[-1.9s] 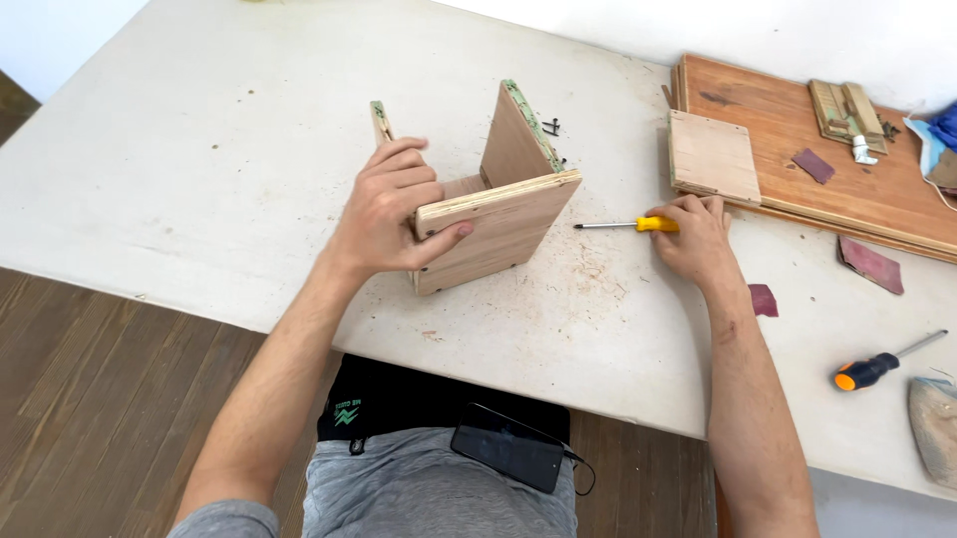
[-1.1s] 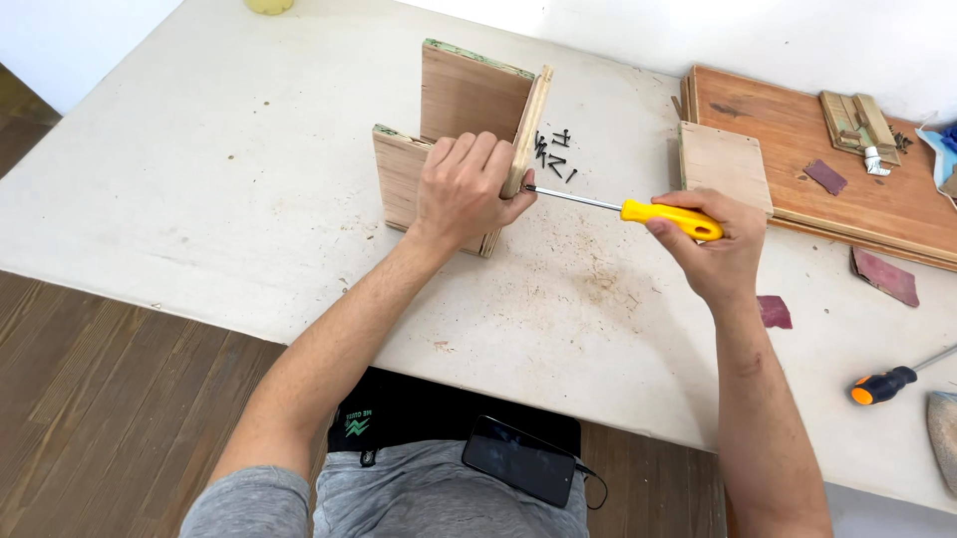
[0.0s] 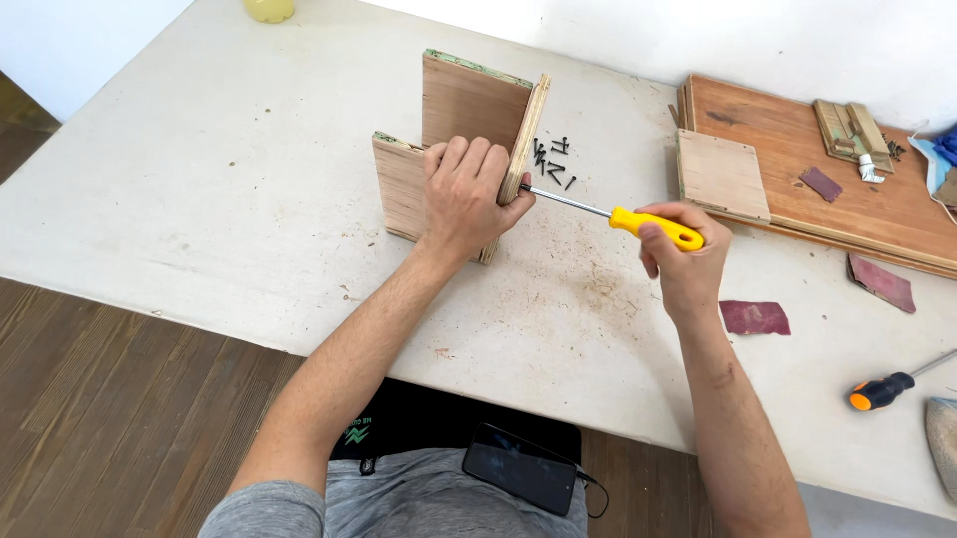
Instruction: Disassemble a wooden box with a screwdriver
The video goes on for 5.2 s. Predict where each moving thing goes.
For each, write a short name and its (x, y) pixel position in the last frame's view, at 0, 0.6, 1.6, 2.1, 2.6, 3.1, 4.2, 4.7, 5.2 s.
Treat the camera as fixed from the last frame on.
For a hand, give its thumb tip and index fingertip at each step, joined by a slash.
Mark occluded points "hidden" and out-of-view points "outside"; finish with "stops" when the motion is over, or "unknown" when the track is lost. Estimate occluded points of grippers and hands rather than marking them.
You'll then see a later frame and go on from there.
left hand: (519, 176)/(495, 176) (521, 177)/(494, 178) (521, 176)/(498, 176) (521, 175)/(499, 175) (521, 174)/(497, 177) (520, 175)/(496, 175) (522, 173)/(496, 177) (521, 174)/(501, 169) (529, 179)/(535, 180)
right hand: (640, 217)/(637, 217) (647, 219)/(640, 237) (641, 223)/(635, 233) (634, 237)/(648, 215) (657, 223)/(635, 244) (643, 234)/(637, 228) (647, 235)/(640, 244) (660, 222)/(635, 232) (641, 240)/(643, 228)

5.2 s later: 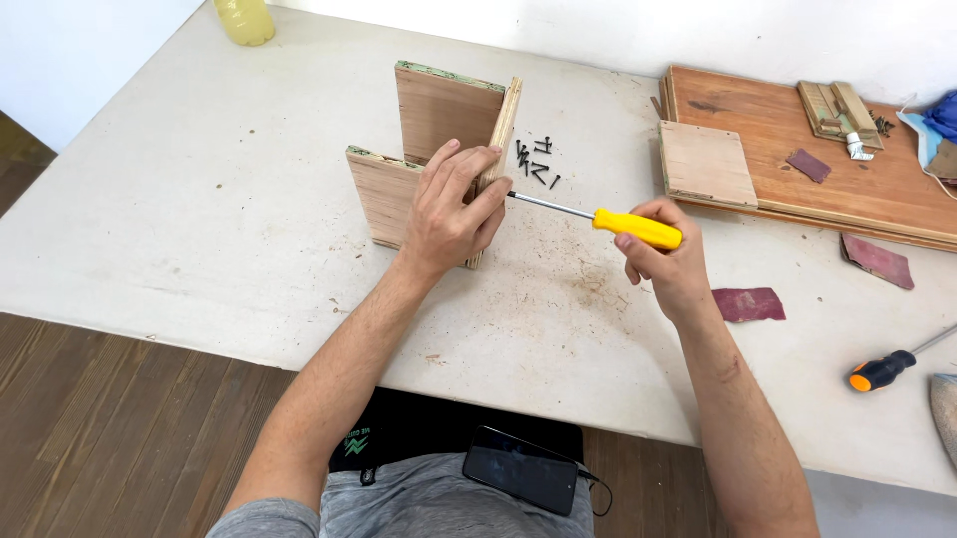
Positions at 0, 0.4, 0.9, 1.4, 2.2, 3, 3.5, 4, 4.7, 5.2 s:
plywood box: (437, 157) (436, 157) (404, 155) (404, 155) (407, 159) (412, 157) (453, 156) (448, 155) stops
yellow-handled screwdriver: (600, 218) (644, 200) (663, 194) (622, 210) (631, 202) (578, 226) (581, 234) (579, 233) (576, 244) (576, 245)
left hand: (501, 185)/(507, 185) (500, 182)/(515, 178) (488, 173)/(495, 170) (478, 181)/(489, 172) (536, 212)/(550, 205) (490, 159)/(456, 173) (517, 159)/(483, 175) (512, 160)/(480, 176) stops
right hand: (621, 237)/(623, 225) (687, 193)/(665, 199) (707, 182)/(685, 188) (646, 198)/(649, 200) (659, 192)/(655, 192) (621, 218)/(604, 217) (625, 221)/(606, 223) (624, 216)/(598, 226) (587, 257)/(596, 242) (595, 240)/(591, 253)

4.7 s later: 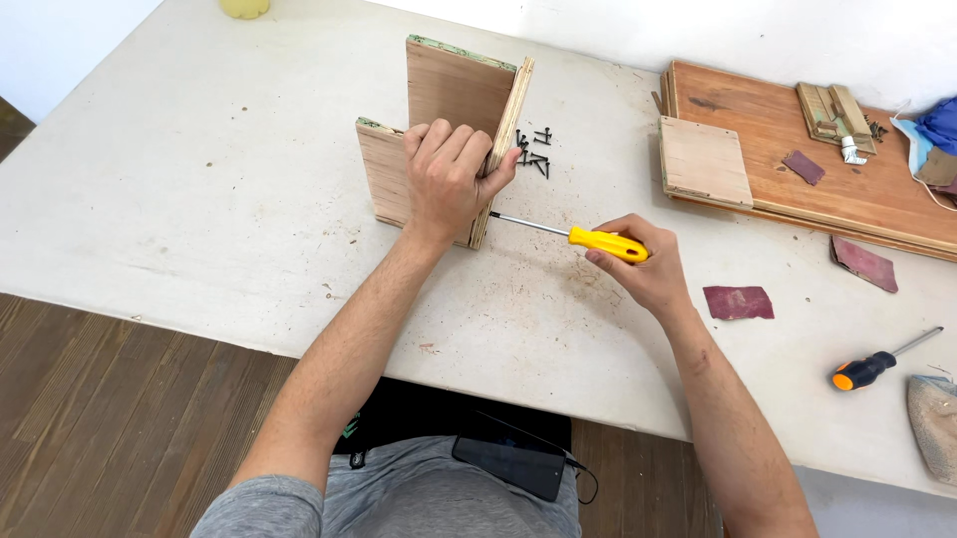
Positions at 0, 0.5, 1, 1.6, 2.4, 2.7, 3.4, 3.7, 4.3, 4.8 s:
left hand: (514, 148)/(480, 162) (513, 145)/(481, 161) (510, 145)/(476, 161) (508, 142)/(473, 157) (504, 141)/(472, 156) (506, 140)/(473, 157) (506, 142)/(474, 156) (505, 139)/(472, 155) (505, 154)/(509, 144) (484, 203)/(486, 211)
right hand: (587, 248)/(595, 233) (595, 231)/(589, 244) (597, 231)/(588, 254) (584, 243)/(583, 256) (583, 240)/(579, 253) (577, 248)/(584, 244) (581, 246)/(589, 239) (585, 243)/(591, 243) (584, 247)/(593, 234) (599, 229)/(588, 249)

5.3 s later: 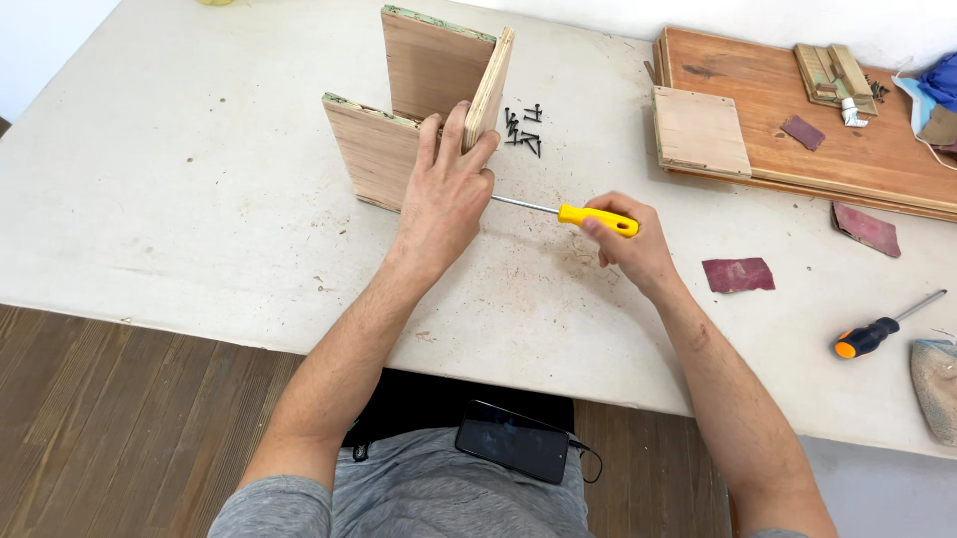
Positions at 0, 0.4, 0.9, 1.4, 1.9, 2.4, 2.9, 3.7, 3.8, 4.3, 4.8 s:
plywood box: (420, 115) (419, 116) (417, 118) (417, 118) (422, 113) (424, 115) (422, 114) (405, 106) (394, 132) (407, 142) (410, 142)
yellow-handled screwdriver: (565, 214) (563, 214) (613, 188) (652, 157) (598, 188) (573, 208) (572, 207) (581, 202) (586, 200) (580, 216) (565, 222)
left hand: (463, 195)/(478, 184) (463, 199)/(478, 187) (468, 200)/(475, 208) (517, 169)/(531, 162) (478, 140)/(444, 116) (492, 141)/(430, 138) (481, 135)/(446, 135) (460, 77)/(424, 111) (465, 61)/(421, 92) (498, 75)/(472, 77) (461, 161)/(425, 106)
right hand: (580, 216)/(580, 219) (579, 215)/(581, 231) (633, 194)/(625, 203) (674, 158)/(654, 168) (616, 190)/(612, 204) (588, 211)/(589, 220) (586, 209)/(589, 219) (599, 206)/(599, 213) (606, 205)/(603, 214) (602, 220)/(596, 223) (585, 226)/(581, 223)

